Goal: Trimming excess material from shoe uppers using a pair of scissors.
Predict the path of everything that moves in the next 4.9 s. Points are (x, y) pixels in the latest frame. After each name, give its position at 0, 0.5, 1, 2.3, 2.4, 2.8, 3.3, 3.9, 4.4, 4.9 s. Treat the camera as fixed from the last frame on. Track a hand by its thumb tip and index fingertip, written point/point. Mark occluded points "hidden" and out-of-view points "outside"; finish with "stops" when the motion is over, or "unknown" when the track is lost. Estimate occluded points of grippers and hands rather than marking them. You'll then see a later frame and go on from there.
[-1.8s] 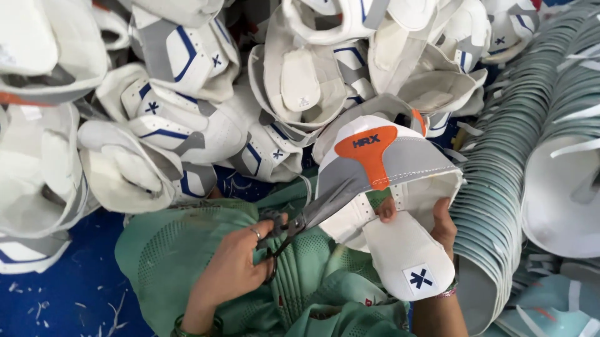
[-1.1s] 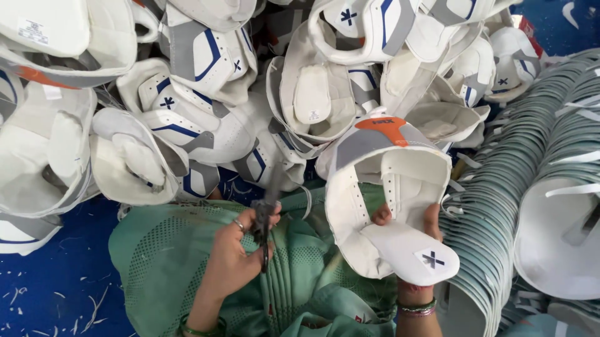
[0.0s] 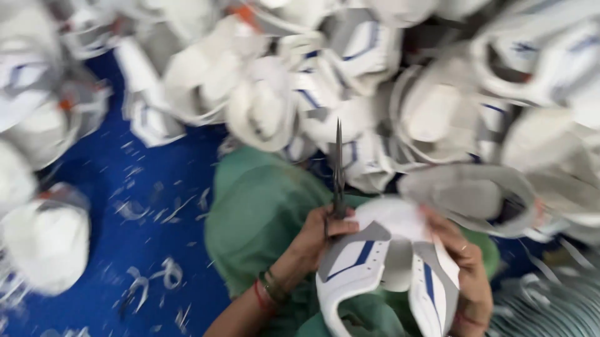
metal scissors: (338, 187) (96, 217) (371, 195) (487, 216) (471, 207) (377, 187) (383, 242) (393, 240) (400, 244) (399, 245)
white and grey shoe upper: (471, 198) (465, 198) hidden hidden outside (481, 252) (462, 240) (452, 241) stops
left hand: (347, 224)/(348, 215) (141, 205)/(134, 189) (361, 228)/(362, 215) (462, 240)/(473, 239) (456, 235)/(464, 229) (376, 229)/(380, 217) (370, 276)/(375, 269) (360, 242)/(370, 222) (370, 234)/(380, 223) (363, 241)/(375, 224)
right hand: (437, 261)/(436, 243) (507, 207)/(525, 214) unknown

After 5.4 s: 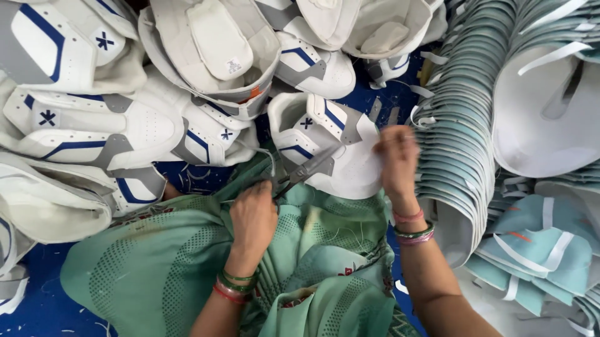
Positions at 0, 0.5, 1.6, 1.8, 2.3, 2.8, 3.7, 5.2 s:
metal scissors: (296, 177) (271, 169) (267, 181) (266, 182) (299, 123) (278, 123) (277, 163) (220, 142)
white and grey shoe upper: (326, 143) (321, 135) (308, 142) (311, 135) (347, 122) (352, 138) (353, 132) (364, 47)
left hand: (266, 197)/(268, 183) (261, 206)/(252, 189) (284, 206)/(266, 197) (297, 209)/(278, 192) (301, 155)/(291, 149) (300, 163)/(294, 155) (244, 166)/(248, 155) (215, 162)/(200, 139)
right hand: (375, 139)/(377, 137) (314, 167)/(311, 157) (292, 150)/(288, 133) (345, 130)/(336, 120) (431, 139)/(436, 134) (349, 157)/(348, 154) (349, 133)/(349, 137) (424, 72)/(381, 25)

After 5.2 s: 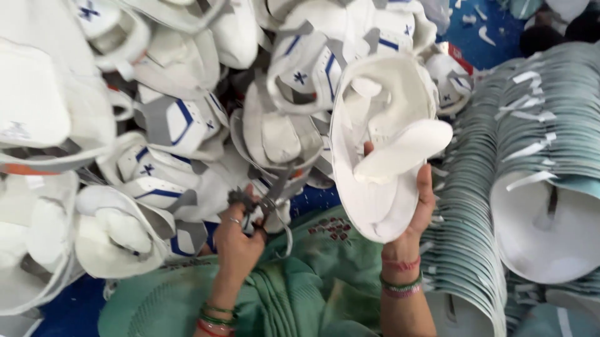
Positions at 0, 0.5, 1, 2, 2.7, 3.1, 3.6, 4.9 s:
metal scissors: (267, 203) (277, 195) (273, 196) (308, 226) (301, 222) (299, 225) (286, 226) (247, 190)
white and grey shoe upper: (384, 148) (371, 145) (345, 136) (460, 133) (464, 141) (418, 147) (379, 163) (370, 107)
left hand: (259, 219)/(254, 199) (263, 226)/(254, 204) (258, 208)/(250, 188) (270, 247)/(273, 220) (260, 231)/(264, 217) (265, 235)/(266, 220) (261, 243)/(259, 229) (249, 217)/(245, 207)
right hand: (429, 169)/(397, 137) (423, 167)/(388, 132) (375, 200)/(385, 153) (409, 218)/(466, 196) (427, 218)/(473, 191) (424, 210)/(443, 177) (422, 196)/(416, 171) (390, 160)/(418, 131)

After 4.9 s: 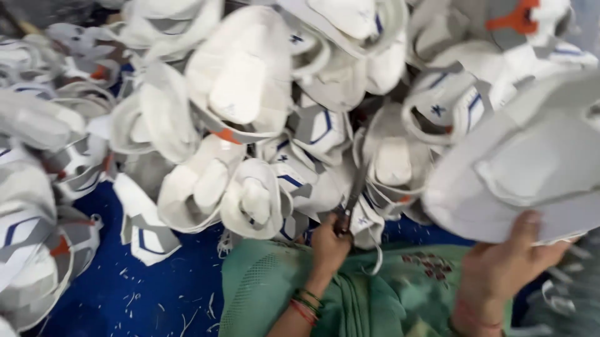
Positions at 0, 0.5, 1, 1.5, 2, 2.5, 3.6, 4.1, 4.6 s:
metal scissors: (350, 204) (337, 210) (343, 215) (371, 246) (446, 248) (430, 227) (381, 286) (395, 265) (394, 264)
white and grey shoe upper: (396, 157) (396, 157) (412, 198) (552, 270) (563, 282) outside (461, 277) (465, 270) (470, 271)
left hand: (344, 229)/(343, 219) (350, 239)/(348, 231) (352, 242)/(348, 230) (380, 282)/(380, 266) (427, 274)/(443, 275) (441, 262)/(444, 252) (396, 322)/(393, 302) (363, 257)/(374, 245) (363, 258)/(372, 246)
right hand: (532, 215)/(573, 197) (380, 219)/(377, 188) (393, 237)/(399, 248) outside/(595, 287) outside outside (453, 293)/(455, 287) (464, 289)/(467, 286) (531, 299)/(533, 287)

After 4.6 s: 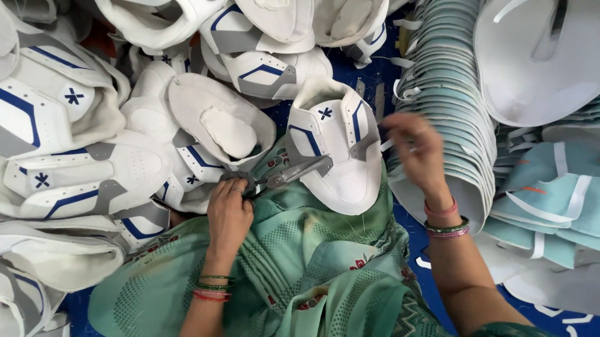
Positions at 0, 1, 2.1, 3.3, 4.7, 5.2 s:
metal scissors: (276, 180) (283, 175) (281, 179) (256, 176) (266, 177) (267, 180)
white and grey shoe upper: (336, 143) (328, 141) (342, 131) (340, 141) (335, 142) (334, 140)
left hand: (243, 199)/(243, 181) (247, 192)/(251, 174) (306, 201)/(287, 181) (220, 199)/(220, 178) (231, 188)/(232, 175) (233, 192)/(234, 178)
right hand: (394, 134)/(390, 122) (348, 154)/(349, 151) (366, 126)/(379, 84) (337, 133)/(330, 134) (326, 146)/(324, 150) (338, 173)/(329, 162)

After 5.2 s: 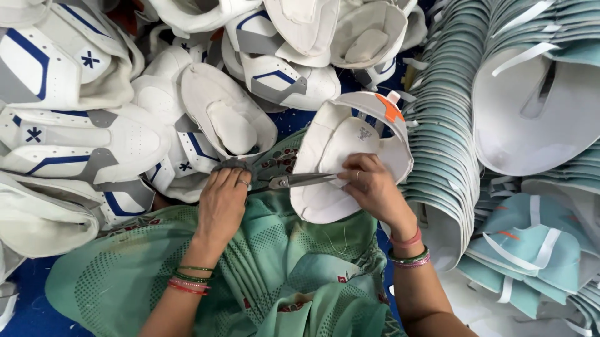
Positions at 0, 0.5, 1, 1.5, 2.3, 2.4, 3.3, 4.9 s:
metal scissors: (278, 183) (285, 184) (271, 171) (277, 127) (249, 153) (266, 153) (263, 160) (270, 177)
white and grey shoe upper: (350, 156) (355, 159) (357, 161) (360, 158) (391, 132) (397, 129) (373, 93) (349, 142)
left hand: (244, 187)/(247, 175) (252, 187)/(255, 174) (245, 191)/(247, 174) (315, 159)/(306, 154) (255, 184)/(234, 147) (253, 185)/(238, 147) (259, 194)/(249, 173) (290, 204)/(284, 185)
right hand: (347, 188)/(341, 176) (351, 171)/(351, 169) (349, 173)/(350, 173) (418, 206)/(424, 186) (449, 131)/(387, 101) (447, 156)/(390, 122) (396, 164)/(373, 130) (367, 153)/(371, 132)

